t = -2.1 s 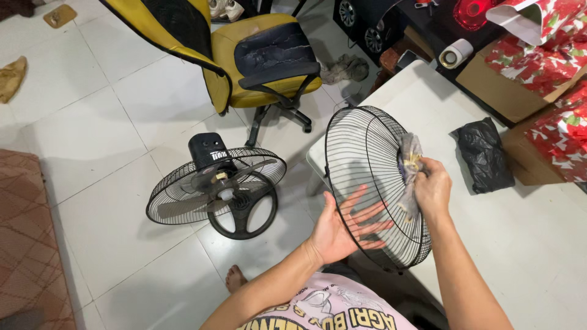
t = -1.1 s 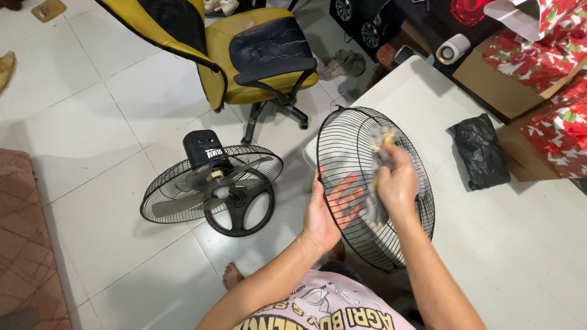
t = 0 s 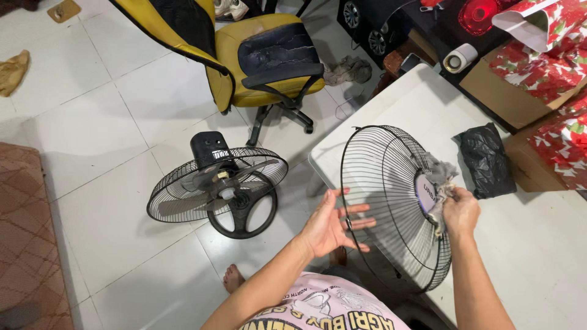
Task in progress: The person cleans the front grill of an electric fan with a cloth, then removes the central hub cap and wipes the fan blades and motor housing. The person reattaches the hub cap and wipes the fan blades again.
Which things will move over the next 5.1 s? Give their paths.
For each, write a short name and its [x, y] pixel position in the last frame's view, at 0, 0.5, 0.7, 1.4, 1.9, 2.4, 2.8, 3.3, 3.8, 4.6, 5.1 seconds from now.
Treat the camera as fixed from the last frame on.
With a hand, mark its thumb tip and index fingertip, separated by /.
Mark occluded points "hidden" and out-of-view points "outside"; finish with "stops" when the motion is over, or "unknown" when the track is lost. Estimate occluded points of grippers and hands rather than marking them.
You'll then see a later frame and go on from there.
black wire front fan grill: [398, 207] [387, 210] [390, 210] [392, 210] [393, 216] [382, 217] [385, 217] [385, 213] [384, 209] [399, 201] [391, 199]
gray and yellow cloth: [439, 188] [418, 185] [403, 182] [373, 187] [425, 192] [401, 200] [438, 221] [422, 199] [423, 188] [449, 176] [388, 167]
left hand: [327, 192]/[348, 193] [329, 181]/[352, 177] [321, 181]/[352, 177] [331, 186]/[353, 186] [336, 188]/[354, 189] [322, 189]/[338, 188] [323, 191]/[340, 194] [322, 191]/[338, 197] [321, 187]/[338, 193] [370, 205]/[390, 210] [320, 198]/[339, 191]
right hand: [452, 199]/[454, 188] [425, 188]/[427, 173] [405, 190]/[403, 171] [393, 189]/[381, 173] [432, 194]/[428, 181] [412, 204]/[400, 196] [448, 216]/[435, 205] [428, 191]/[418, 166] [432, 193]/[428, 170] [466, 180]/[475, 151] [399, 164]/[397, 148]

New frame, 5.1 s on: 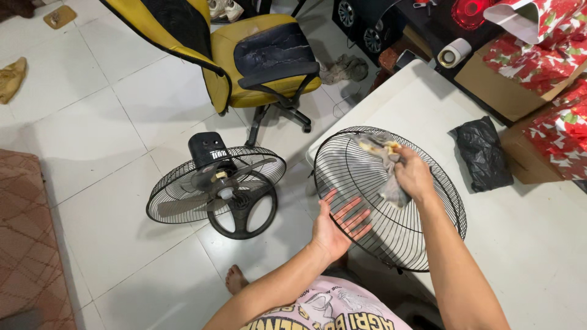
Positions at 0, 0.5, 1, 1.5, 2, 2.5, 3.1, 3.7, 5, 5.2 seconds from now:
black wire front fan grill: [390, 199] [392, 199] [392, 200] [393, 207] [390, 187] [398, 195] [388, 205] [380, 209] [415, 188] [420, 184]
gray and yellow cloth: [387, 167] [332, 175] [374, 191] [441, 193] [425, 165] [342, 173] [404, 137] [442, 204] [479, 279] [501, 288]
left hand: [318, 199]/[338, 191] [307, 193]/[336, 193] [342, 200]/[355, 198] [333, 187]/[365, 190] [362, 199]/[351, 169] [357, 203]/[352, 179] [344, 202]/[339, 178] [326, 198]/[323, 181] [416, 246]/[446, 249] [416, 250]/[422, 248]
right hand: [398, 163]/[396, 148] [345, 209]/[338, 186] [398, 194]/[395, 181] [449, 213]/[453, 204] [431, 165]/[433, 152] [361, 178]/[350, 170] [409, 164]/[408, 152] [447, 205]/[447, 202] [500, 288]/[490, 271] [517, 290]/[509, 274]

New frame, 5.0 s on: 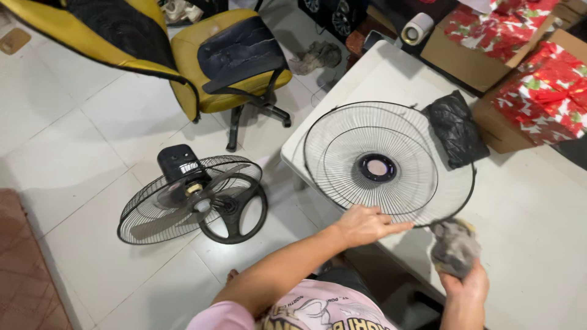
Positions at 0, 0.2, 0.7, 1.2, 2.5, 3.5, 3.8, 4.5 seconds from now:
black wire front fan grill: [387, 165] [393, 160] [398, 159] stops
gray and yellow cloth: [454, 246] [474, 252] [423, 196] [324, 173] [297, 138] stops
black electric fan with gray blades: [192, 196] [192, 196] [192, 196] [192, 196] [198, 178] [206, 168] [214, 161] [211, 161]
small light gray hub cap: [203, 205] [203, 205] [203, 205] [203, 205] [203, 205] [197, 193] stops
left hand: [384, 226]/[412, 224] [389, 228]/[395, 225] [360, 216]/[371, 205] [297, 195]/[294, 179] [173, 174]/[155, 161] [174, 168]/[160, 158] [167, 199]/[146, 198] [180, 186]/[180, 188]
right hand: [475, 252]/[464, 237] [490, 251]/[482, 237] [440, 194]/[428, 182] [341, 169]/[333, 163] [266, 166]/[269, 166] [213, 182]/[215, 194] [217, 179]/[209, 195] [211, 181]/[211, 193]

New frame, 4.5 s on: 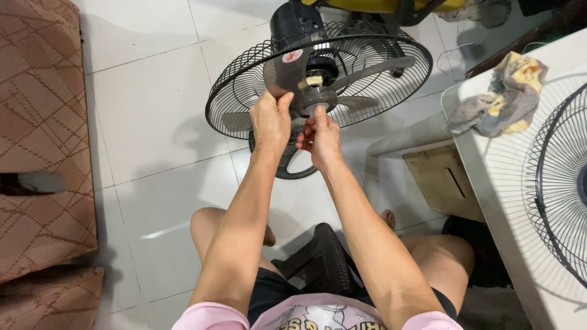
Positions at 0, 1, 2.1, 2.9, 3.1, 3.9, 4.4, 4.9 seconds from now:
left hand: [288, 93]/[285, 95] [287, 98]/[286, 101] [296, 97]/[285, 91] [286, 99]/[284, 100] [285, 100]/[284, 101] [293, 105]/[290, 104] [299, 98]/[293, 94] [296, 103]/[292, 102]
right hand: [322, 105]/[310, 123] [329, 105]/[312, 124] [329, 107]/[313, 125] [318, 106]/[313, 119] [319, 106]/[308, 123] [319, 114]/[326, 122] stops

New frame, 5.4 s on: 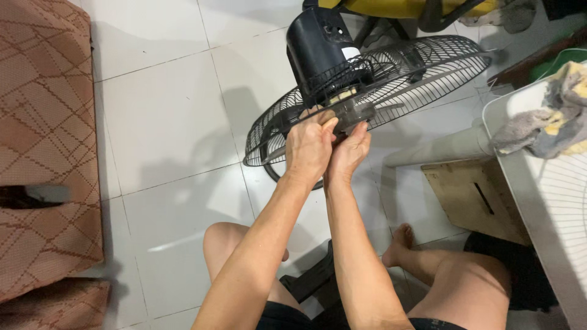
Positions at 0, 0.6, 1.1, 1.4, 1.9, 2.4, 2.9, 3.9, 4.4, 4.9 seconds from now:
black electric fan with gray blades: [349, 94] [340, 88] [328, 92] [330, 84] [330, 83] [325, 81] [321, 79] [321, 86] [323, 83] [315, 84]
small light gray hub cap: [354, 128] [334, 138] [315, 138] [314, 134] [314, 136] [307, 135] [300, 128] [301, 136] [306, 132] [294, 134]
left hand: [335, 122]/[333, 119] [349, 131]/[332, 136] [334, 117]/[321, 128] [334, 112]/[317, 122] [336, 110]/[314, 121] [318, 106]/[315, 123] [312, 97]/[299, 114] [297, 110]/[310, 123] [292, 108]/[322, 105] [290, 109]/[305, 118]
right hand: [367, 122]/[350, 124] [380, 124]/[396, 107] [346, 118]/[350, 106] [348, 118]/[344, 121] [338, 101]/[355, 92] [331, 94]/[344, 110] [321, 89]/[335, 112] [315, 104]/[337, 120] [317, 103]/[341, 117] [315, 103]/[335, 123]

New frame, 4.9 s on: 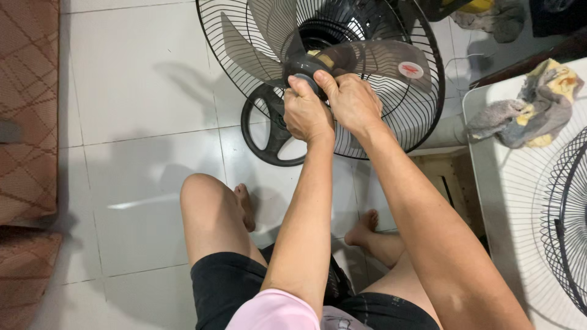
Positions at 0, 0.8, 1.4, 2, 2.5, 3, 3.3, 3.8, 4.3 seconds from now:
black electric fan with gray blades: [321, 55] [335, 69] [339, 77] [348, 69] [349, 72] [354, 72] [354, 71] [351, 72] [351, 76]
small light gray hub cap: [302, 82] [329, 113] [329, 113] [359, 105] [359, 107] [360, 105] [357, 108] [349, 110] [348, 112]
left hand: [292, 76]/[303, 91] [303, 110]/[285, 92] [315, 128]/[300, 113] [343, 100]/[334, 74] [344, 97]/[334, 75] [349, 97]/[334, 82] [349, 97]/[332, 90] [348, 100]/[331, 93] [341, 101]/[326, 99]
right hand: [319, 72]/[332, 100] [325, 94]/[354, 88] [333, 121]/[345, 130] [343, 98]/[328, 113] [345, 102]/[331, 114] [351, 100]/[327, 113] [338, 109]/[341, 120] [358, 102]/[331, 121] [356, 109]/[333, 125]

